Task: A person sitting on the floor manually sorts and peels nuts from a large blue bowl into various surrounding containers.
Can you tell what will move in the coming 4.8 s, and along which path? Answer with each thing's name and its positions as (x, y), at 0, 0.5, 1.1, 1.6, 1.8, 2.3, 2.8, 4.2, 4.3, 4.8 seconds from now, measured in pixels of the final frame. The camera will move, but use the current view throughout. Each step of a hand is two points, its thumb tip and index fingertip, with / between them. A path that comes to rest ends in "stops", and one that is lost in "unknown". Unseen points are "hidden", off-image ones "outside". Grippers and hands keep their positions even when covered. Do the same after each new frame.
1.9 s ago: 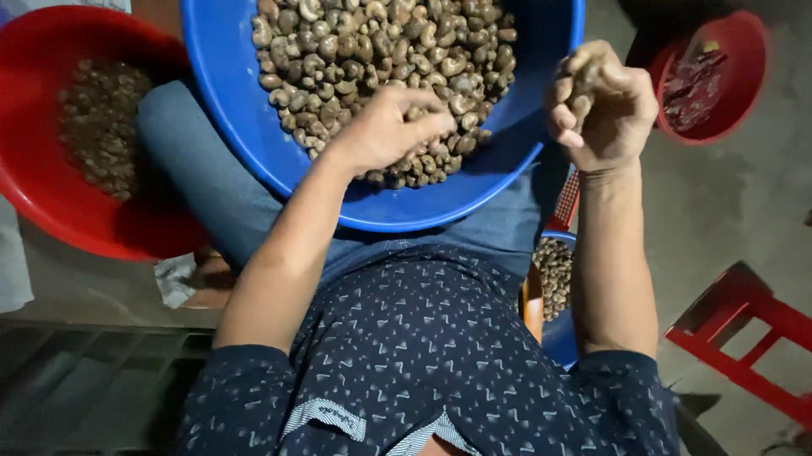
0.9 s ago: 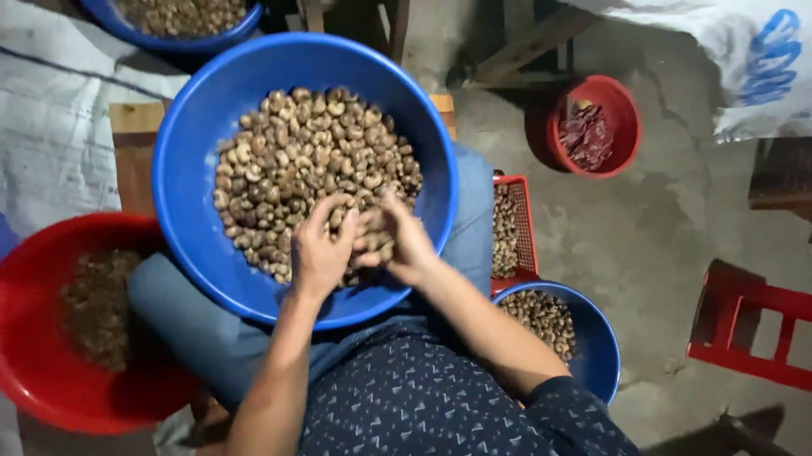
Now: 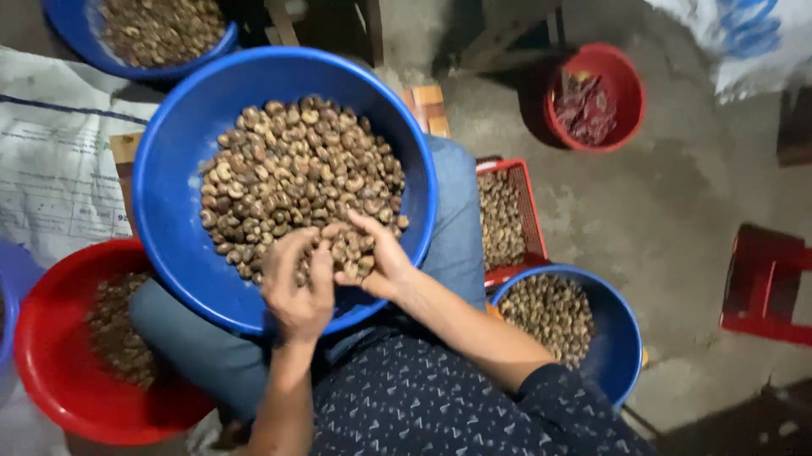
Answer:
handful of cashew nuts: (348, 252) (531, 261) hidden hidden hidden hidden hidden hidden hidden hidden
left hand: (327, 247)/(319, 235) (329, 262)/(329, 256) (322, 256)/(321, 247) (303, 242)/(297, 232) (312, 246)/(308, 242) (316, 242)/(310, 246) (357, 284)/(362, 271) (354, 271)/(360, 266) (360, 270)/(362, 269) (381, 254)/(384, 247)
right hand: (355, 210)/(331, 229) (536, 236)/(518, 247) (524, 256)/(529, 240) unknown

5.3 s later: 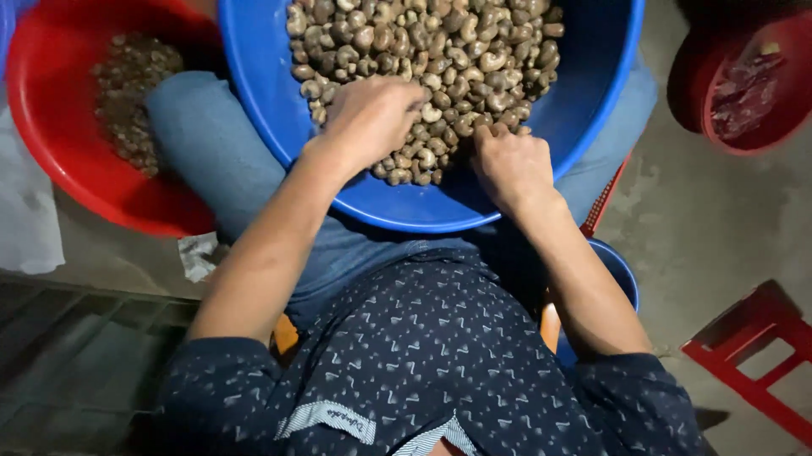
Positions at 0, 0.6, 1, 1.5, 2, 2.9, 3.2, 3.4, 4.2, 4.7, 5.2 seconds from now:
handful of cashew nuts: hidden hidden hidden (430, 60) (344, 76) hidden hidden hidden (360, 58) (354, 67) hidden
left hand: (403, 110)/(412, 109) (413, 100)/(407, 110) (431, 95)/(418, 82) (446, 64)/(428, 72) (366, 40)/(374, 50) (407, 89)/(396, 87) (402, 89)/(394, 78) (394, 90)/(395, 77) (385, 61)/(388, 59) (395, 67)/(388, 70) (370, 79)/(367, 84)
right hand: (481, 155)/(491, 137) (477, 104)/(485, 62) (485, 101)/(496, 76) (493, 97)/(491, 95) (440, 93)/(448, 84) (448, 90)/(454, 75) (464, 108)/(472, 95) (472, 116)/(479, 107) (414, 103)/(410, 77) (528, 68)/(518, 79) (476, 83)/(478, 95)

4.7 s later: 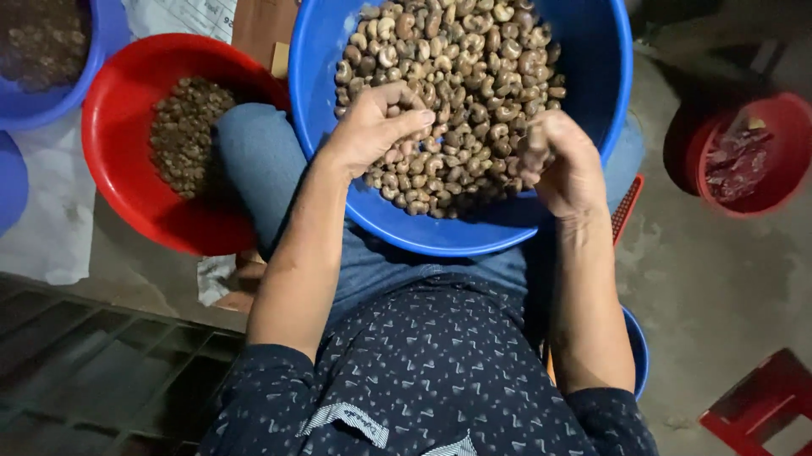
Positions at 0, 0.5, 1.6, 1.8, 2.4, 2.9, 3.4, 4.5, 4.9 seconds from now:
handful of cashew nuts: (533, 155) hidden (518, 146) (526, 155) (491, 162) hidden hidden hidden hidden
handful of cashew nuts: (395, 117) hidden (402, 117) (401, 114) (400, 104) hidden hidden (402, 120) (402, 135)
left hand: (429, 118)/(423, 121) (400, 129)/(396, 132) (419, 94)/(423, 98) (407, 118)/(403, 105) (412, 93)/(422, 84) (407, 86)/(410, 90) (403, 121)/(399, 112) (411, 83)/(428, 98) (423, 140)/(424, 144)
right hand: (542, 125)/(533, 133) (495, 136)/(497, 145) (529, 138)/(516, 139) (542, 118)/(525, 137) (485, 134)/(479, 128) (421, 135)/(427, 114) (421, 140)/(429, 122) (430, 152)/(434, 150) (447, 173)/(440, 155)

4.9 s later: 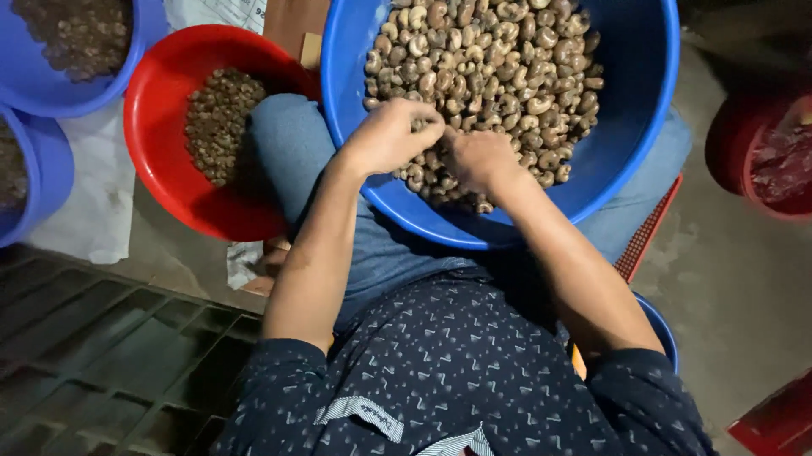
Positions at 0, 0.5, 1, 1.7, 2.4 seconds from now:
handful of cashew nuts: (417, 125) hidden hidden (459, 147) (491, 189)
left hand: (438, 130)/(439, 135) (432, 146)/(430, 144) (439, 152)/(434, 153) (468, 145)/(462, 126) (511, 197)/(534, 170)
right hand: (463, 165)/(457, 147) (483, 192)/(483, 162) (483, 168)/(487, 169) (506, 149)/(500, 162) (504, 145)/(485, 153)

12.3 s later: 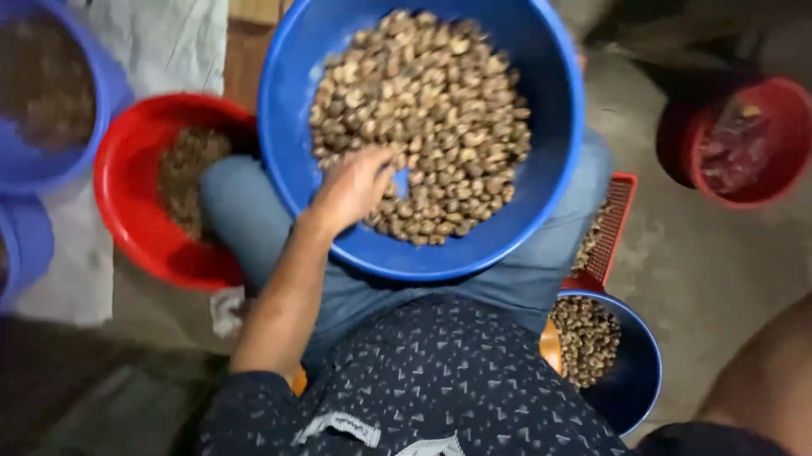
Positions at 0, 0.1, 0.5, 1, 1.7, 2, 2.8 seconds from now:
left hand: (389, 172)/(392, 160) (368, 167)/(375, 156) (326, 164)/(345, 150) (336, 177)/(341, 182) (360, 192)/(360, 192) (340, 154)/(341, 144) (337, 181)/(332, 183)

